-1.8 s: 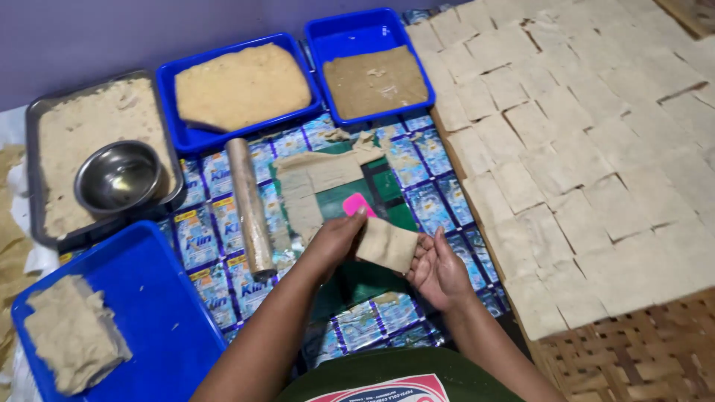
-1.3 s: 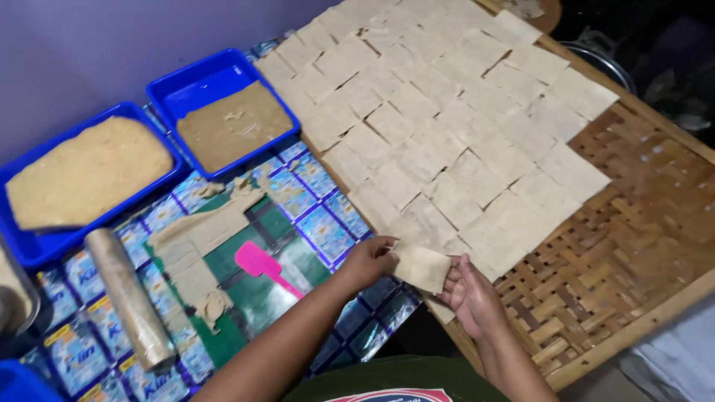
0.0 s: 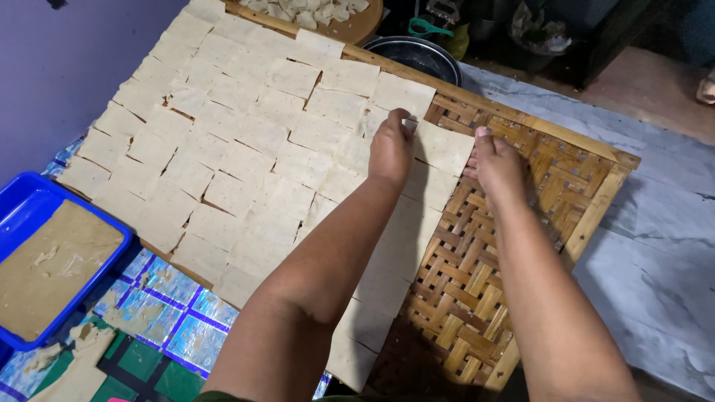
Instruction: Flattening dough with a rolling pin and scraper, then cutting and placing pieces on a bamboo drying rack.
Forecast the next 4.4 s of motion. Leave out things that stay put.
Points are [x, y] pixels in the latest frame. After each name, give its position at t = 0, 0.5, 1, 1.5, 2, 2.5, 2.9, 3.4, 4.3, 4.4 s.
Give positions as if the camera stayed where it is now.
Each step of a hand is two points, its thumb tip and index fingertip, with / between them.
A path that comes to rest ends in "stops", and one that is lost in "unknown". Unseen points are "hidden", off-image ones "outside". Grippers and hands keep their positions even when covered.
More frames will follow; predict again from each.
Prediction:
pink plastic scraper: outside outside outside outside outside outside outside [119, 369] [123, 346] [103, 365]
rectangular dough piece: [444, 147] [419, 166] hidden hidden hidden hidden hidden hidden hidden hidden
left hand: [409, 137]/[407, 117] [341, 281]/[344, 263] outside outside outside outside outside outside outside outside
right hand: [491, 132]/[480, 144] [448, 228]/[436, 225] outside outside outside outside outside [118, 397]/[114, 384] [126, 371]/[110, 352] [117, 389]/[98, 371]

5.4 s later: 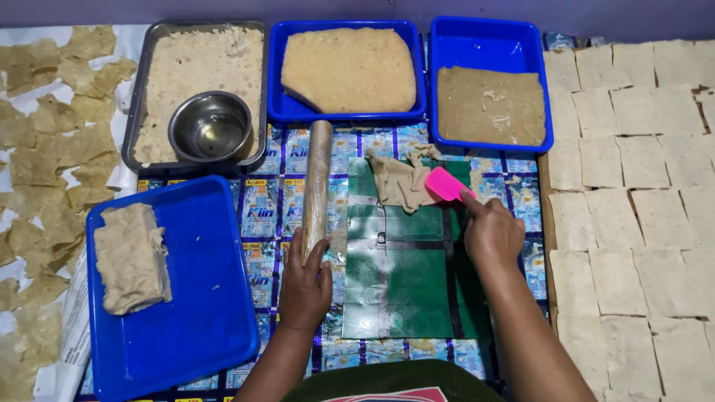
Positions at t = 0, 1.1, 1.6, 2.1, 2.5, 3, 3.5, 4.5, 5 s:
plastic-wrapped rolling pin: [317, 191] [398, 200] [423, 175] [423, 181] [418, 195] [419, 206] [413, 221] [400, 264] [402, 207]
pink plastic scraper: [452, 189] [380, 294] stops
left hand: [326, 263]/[329, 240] [369, 221]/[372, 189] [402, 157]/[392, 158] [398, 166]/[391, 167] [388, 145]/[374, 120] [390, 177]/[369, 149] [378, 192]/[371, 164] [362, 277]/[360, 245] [364, 164]/[351, 147]
right hand: [475, 218]/[461, 198] [441, 173]/[445, 167] [449, 154]/[459, 161] [454, 163]/[463, 171] [449, 154]/[452, 130] [450, 177]/[460, 145] [446, 190]/[451, 163] [440, 283]/[436, 253] [432, 174]/[438, 145]

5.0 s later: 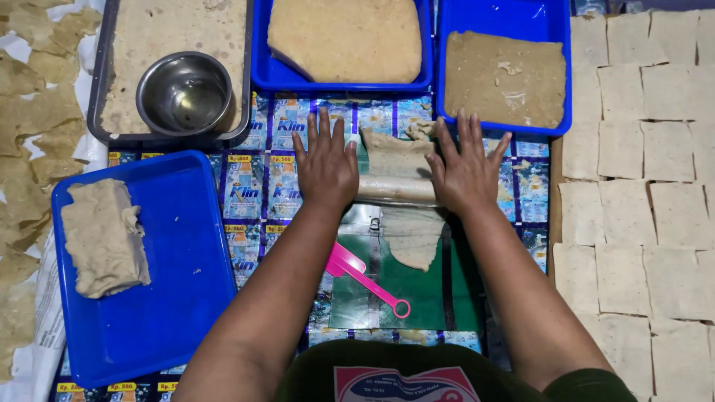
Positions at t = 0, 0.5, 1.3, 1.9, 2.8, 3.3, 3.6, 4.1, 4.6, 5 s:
plastic-wrapped rolling pin: [394, 190] [401, 225] [389, 226] [383, 206] [419, 197] [424, 192] [415, 226] [313, 188] [304, 189] [307, 188]
pink plastic scraper: [362, 277] [362, 277] [362, 277] [362, 277] [362, 277] [362, 277] [362, 277] [329, 261] [417, 252] [441, 257]
left hand: [352, 142]/[339, 120] [374, 238]/[374, 208] [360, 208]/[347, 184] [352, 176]/[338, 150] [404, 155]/[393, 125] [405, 154]/[395, 120] [395, 235]/[392, 200] [303, 245]/[276, 220] [302, 245]/[283, 221] [304, 245]/[286, 221]
right hand: [430, 155]/[439, 121] [437, 236]/[433, 203] [411, 216]/[405, 186] [399, 182]/[403, 154] [455, 164]/[470, 135] [449, 159]/[460, 132] [442, 237]/[454, 203] [338, 299]/[339, 272] [412, 292]/[421, 282] [439, 294]/[447, 288]

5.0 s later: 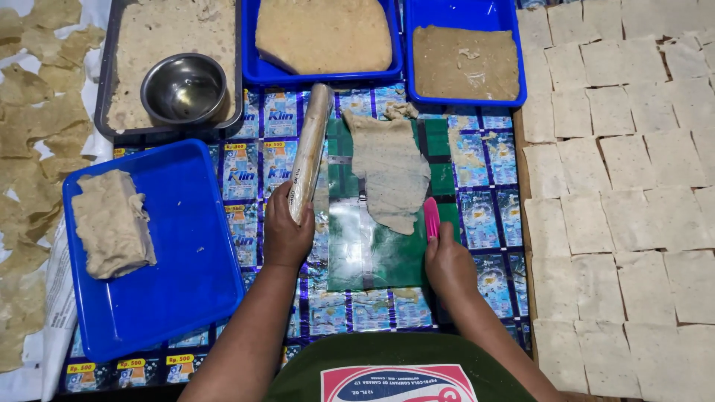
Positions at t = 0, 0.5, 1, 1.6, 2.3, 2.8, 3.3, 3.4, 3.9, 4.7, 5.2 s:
pink plastic scraper: [431, 221] [430, 185] [472, 160] [453, 154] [391, 164] [385, 233] [375, 191] [374, 178] [473, 177] [430, 187] [435, 176]
right hand: [433, 242]/[439, 238] [430, 202]/[436, 198] [487, 169]/[484, 165] [467, 153]/[468, 159] [401, 174]/[407, 171] [385, 247]/[392, 240] [371, 203]/[380, 199] [369, 190]/[377, 185] [484, 186]/[483, 180] [440, 184]/[441, 186] [450, 192]/[440, 177]

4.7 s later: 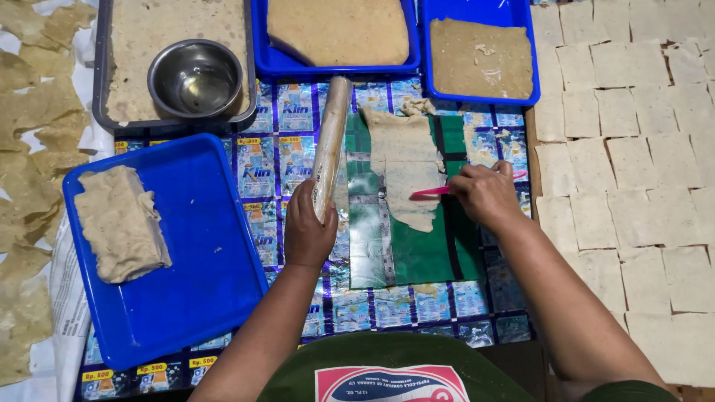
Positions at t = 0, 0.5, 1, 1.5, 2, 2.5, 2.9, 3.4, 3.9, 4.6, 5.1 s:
plastic-wrapped rolling pin: [331, 148] [330, 148] [332, 151] [330, 151] [329, 152] [328, 150] [327, 150] [330, 153] [330, 151] [329, 157] [329, 164]
pink plastic scraper: [442, 191] [451, 181] [463, 174] [468, 154] [428, 220] [444, 228] [385, 229] [395, 118] [464, 172] [450, 195] [449, 191]
left hand: [329, 205]/[314, 183] [330, 204]/[313, 182] [331, 205]/[315, 182] [329, 206]/[313, 183] [330, 208]/[314, 186] [329, 209]/[312, 186] [328, 208]/[311, 185] [329, 208]/[313, 186] [328, 207]/[312, 185] [333, 211]/[316, 192] [398, 183]/[403, 167]
right hand: [456, 190]/[456, 192] [468, 199]/[458, 183] [472, 182]/[463, 175] [466, 166]/[471, 175] [425, 240]/[430, 240] [442, 247]/[448, 252] [391, 240]/[389, 252] [412, 141]/[404, 124] [468, 194]/[472, 190] [451, 215]/[453, 216] [437, 214]/[439, 224]

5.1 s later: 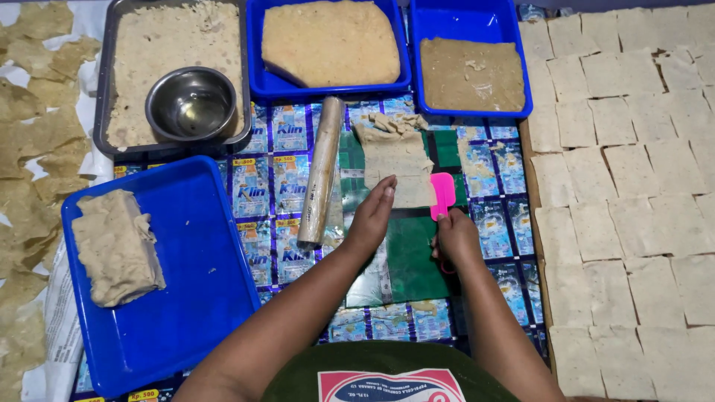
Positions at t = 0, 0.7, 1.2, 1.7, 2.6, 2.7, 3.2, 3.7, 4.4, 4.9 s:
plastic-wrapped rolling pin: [322, 171] [322, 171] [322, 171] [322, 171] [322, 171] [322, 171] [322, 171] [322, 171] [322, 171] [335, 164]
pink plastic scraper: [442, 199] [418, 207] [421, 228] [421, 228] [421, 228] [421, 228] [421, 228] [421, 228] [428, 206] [462, 189]
rectangular dough piece: [411, 192] [394, 190] [415, 233] [510, 352] outside outside outside outside hidden hidden
left hand: [389, 191]/[394, 176] [354, 165]/[382, 177] [376, 186]/[409, 214] [482, 294]/[487, 317] outside [696, 396]/outside [678, 387]/[665, 396] [545, 324]/[542, 312] [357, 238]/[360, 221] [352, 232]/[356, 213]
right hand: [430, 222]/[433, 231] [427, 241]/[432, 225] [473, 236]/[434, 237] [570, 366]/[521, 346] outside outside outside outside [442, 237]/[443, 224] [470, 218]/[469, 204]

